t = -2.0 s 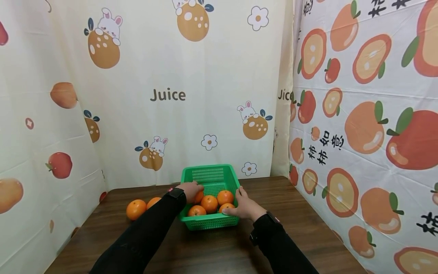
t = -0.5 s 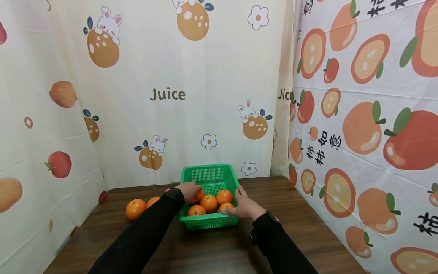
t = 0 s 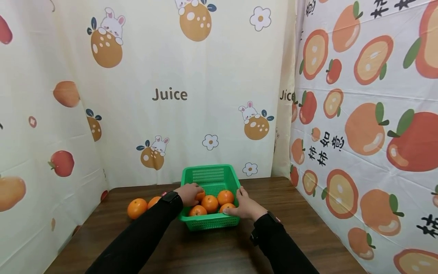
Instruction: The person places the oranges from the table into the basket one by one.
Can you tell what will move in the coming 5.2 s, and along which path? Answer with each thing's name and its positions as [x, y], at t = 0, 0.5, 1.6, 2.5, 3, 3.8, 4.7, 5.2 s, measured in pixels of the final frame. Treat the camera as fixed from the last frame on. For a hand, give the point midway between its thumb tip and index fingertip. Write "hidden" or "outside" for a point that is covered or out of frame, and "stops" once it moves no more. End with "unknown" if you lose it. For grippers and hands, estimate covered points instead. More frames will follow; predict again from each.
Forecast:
orange: [156, 204] [156, 204] [156, 204] [156, 204] [156, 204] [158, 204] [163, 208] [165, 210]
left hand: [201, 200] [199, 200] [187, 208] [176, 209] [164, 202] [166, 202] [170, 212] [172, 214]

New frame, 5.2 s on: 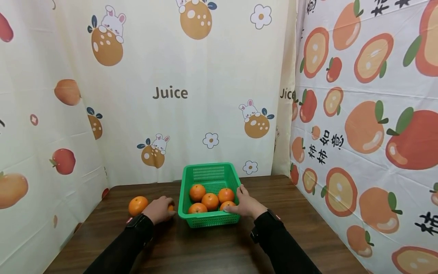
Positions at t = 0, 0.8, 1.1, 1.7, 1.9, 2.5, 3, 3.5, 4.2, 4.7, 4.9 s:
orange: [166, 207] [163, 210] [161, 208] [161, 198] [160, 194] [166, 189] [174, 184] [182, 180] [188, 178] [195, 176] [198, 174]
left hand: [173, 211] [171, 212] [169, 211] [167, 201] [167, 197] [174, 191] [181, 185] [187, 180] [193, 178] [200, 175] [203, 173]

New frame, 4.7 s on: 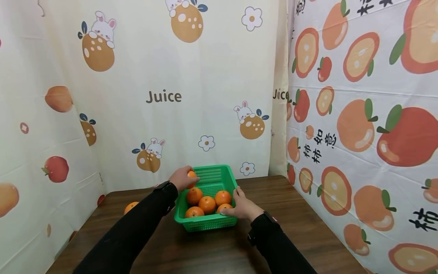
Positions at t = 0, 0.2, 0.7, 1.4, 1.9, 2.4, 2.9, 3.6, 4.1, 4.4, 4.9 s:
orange: [190, 179] [193, 177] [202, 171] [214, 176] [215, 179] [215, 183] [214, 186] [212, 188] stops
left hand: [195, 178] [198, 176] [206, 168] [216, 175] [220, 180] [220, 185] [218, 186] [216, 187] [216, 188] stops

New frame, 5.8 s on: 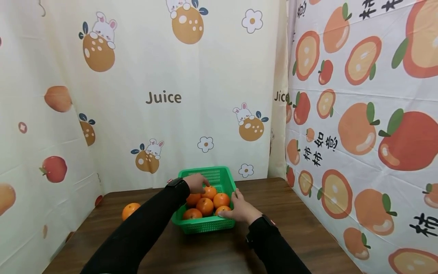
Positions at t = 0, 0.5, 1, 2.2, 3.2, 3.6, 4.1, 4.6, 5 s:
left hand: [206, 192] [199, 192] [195, 195] [177, 206] [155, 206] [144, 207] [138, 211] [141, 218] [142, 220]

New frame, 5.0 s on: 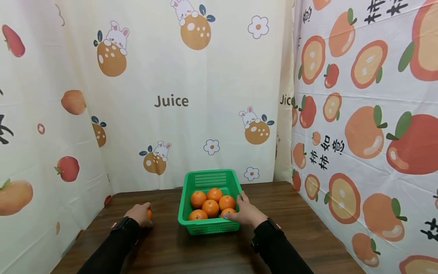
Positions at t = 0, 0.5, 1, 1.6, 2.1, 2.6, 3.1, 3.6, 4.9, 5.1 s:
orange: [144, 215] [151, 220] [152, 222] [151, 221] [152, 221] [161, 208] [167, 193] [177, 183] [191, 179] [192, 178]
left hand: [150, 220] [157, 223] [159, 225] [159, 225] [159, 226] [167, 212] [173, 195] [182, 184] [195, 175] [194, 174]

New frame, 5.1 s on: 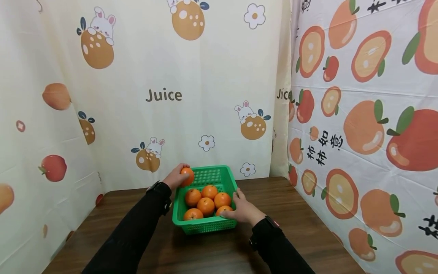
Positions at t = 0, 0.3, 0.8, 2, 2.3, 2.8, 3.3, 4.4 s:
orange: [186, 177] [188, 176] [190, 176] [192, 180] [193, 181] [193, 183] [194, 186] [194, 187]
left hand: [189, 172] [190, 173] [194, 175] [197, 184] [197, 185] [197, 186] stops

